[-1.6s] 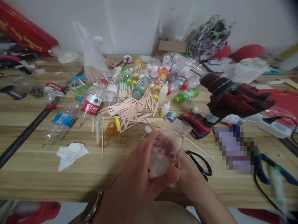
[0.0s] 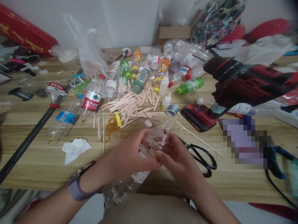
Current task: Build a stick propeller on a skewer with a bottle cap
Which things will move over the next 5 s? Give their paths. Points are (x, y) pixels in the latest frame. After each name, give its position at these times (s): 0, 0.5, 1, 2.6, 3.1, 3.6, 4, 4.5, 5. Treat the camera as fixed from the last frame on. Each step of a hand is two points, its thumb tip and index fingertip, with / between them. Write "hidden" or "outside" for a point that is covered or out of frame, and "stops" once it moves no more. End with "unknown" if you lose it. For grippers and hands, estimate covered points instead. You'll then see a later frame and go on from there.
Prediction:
clear plastic bottle with red and white label: (139, 169) (139, 172) (139, 176) (136, 179) (136, 180) (137, 180) (137, 172) (143, 180) (154, 158)
left hand: (161, 163)/(153, 130) (162, 161)/(154, 133) (160, 163)/(154, 137) (154, 166)/(150, 138) (159, 170)/(154, 140) (155, 166)/(158, 139) (153, 147)/(153, 134) (158, 155)/(157, 131) (159, 171)/(156, 132)
right hand: (155, 150)/(156, 134) (155, 153)/(156, 137) (154, 153)/(152, 142) (158, 176)/(151, 143) (155, 175)/(151, 146) (152, 169)/(154, 145) (150, 153)/(151, 139) (163, 156)/(157, 138) (160, 164)/(158, 141)

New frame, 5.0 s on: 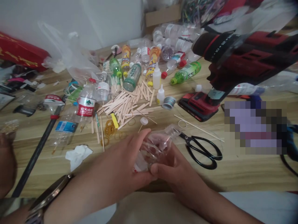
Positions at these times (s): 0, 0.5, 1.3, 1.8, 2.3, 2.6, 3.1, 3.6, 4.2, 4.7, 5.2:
clear plastic bottle with red and white label: (147, 159) (140, 163) (150, 174) (143, 172) (142, 157) (136, 148) (135, 152) (133, 153) (132, 159) (133, 187) (141, 192)
left hand: (154, 172)/(149, 131) (140, 183)/(148, 139) (138, 183)/(155, 155) (143, 196)/(150, 139) (134, 164)/(148, 155) (132, 163)/(139, 165) (131, 165)/(140, 164) (127, 171)/(144, 169) (135, 166)/(137, 146) (141, 207)/(145, 168) (145, 204)/(148, 175)
right hand: (149, 166)/(149, 140) (181, 159)/(181, 142) (165, 181)/(164, 178) (166, 182)/(170, 185) (168, 184)/(150, 174) (167, 183)/(151, 178) (167, 181)/(147, 171) (163, 185)/(148, 165) (160, 185)/(143, 171) (162, 208)/(158, 206) (164, 208)/(163, 212)

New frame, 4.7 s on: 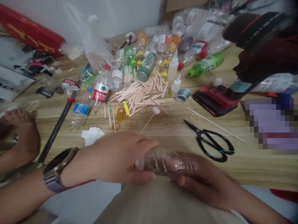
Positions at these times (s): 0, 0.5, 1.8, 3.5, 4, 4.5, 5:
clear plastic bottle with red and white label: (147, 163) (154, 168) (154, 165) (157, 155) (155, 156) stops
left hand: (156, 178)/(158, 149) (161, 175)/(160, 157) (164, 182)/(161, 154) (168, 164)/(157, 157) (164, 160)/(157, 154) (164, 164)/(154, 155) (163, 163)/(157, 147)
right hand: (175, 181)/(169, 182) (177, 182)/(173, 187) (177, 177)/(160, 174) (182, 166)/(169, 176) (181, 165)/(166, 171) (179, 165)/(168, 173) (180, 164)/(166, 170)

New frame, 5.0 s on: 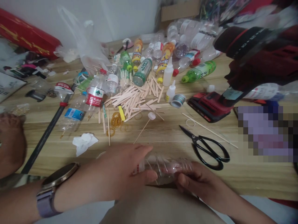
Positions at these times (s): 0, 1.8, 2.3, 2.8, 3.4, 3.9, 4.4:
clear plastic bottle with red and white label: (148, 166) (136, 214) outside (122, 207) (137, 203) (146, 180) (147, 136)
left hand: (158, 174)/(152, 155) outside/(160, 202) outside/(164, 203) (149, 221)/(157, 185) outside/(165, 185) (140, 161)/(139, 140) unknown
right hand: (175, 175)/(161, 180) (172, 184)/(175, 182) (162, 194)/(158, 179) (163, 193)/(159, 185) (172, 196)/(164, 190) (175, 187)/(165, 183) (172, 158)/(160, 151)

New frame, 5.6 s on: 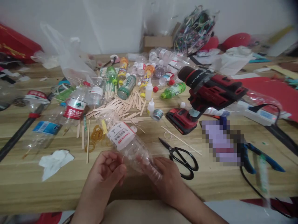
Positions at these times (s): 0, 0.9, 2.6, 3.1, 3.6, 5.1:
clear plastic bottle with red and white label: (129, 146) (125, 151) hidden (96, 160) (109, 152) hidden
left hand: (127, 160)/(117, 160) (121, 156)/(111, 164) unknown
right hand: (151, 168)/(137, 157) (145, 173)/(132, 166) (138, 179)/(129, 167) (137, 184)/(128, 161) (142, 183)/(135, 167) (129, 186)/(127, 163)

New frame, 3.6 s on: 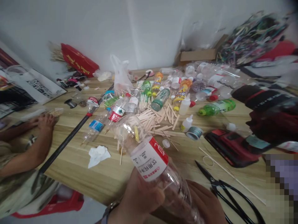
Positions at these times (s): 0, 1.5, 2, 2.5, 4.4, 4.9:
clear plastic bottle with red and white label: (151, 163) hidden (141, 171) (139, 166) hidden hidden
wooden skewer with white bottle cap: (165, 144) (165, 144) (165, 144) (165, 144) (165, 144) (166, 169)
right hand: (181, 212)/(170, 187) (170, 209)/(165, 181) (177, 210)/(166, 186) (190, 214)/(164, 194) unknown

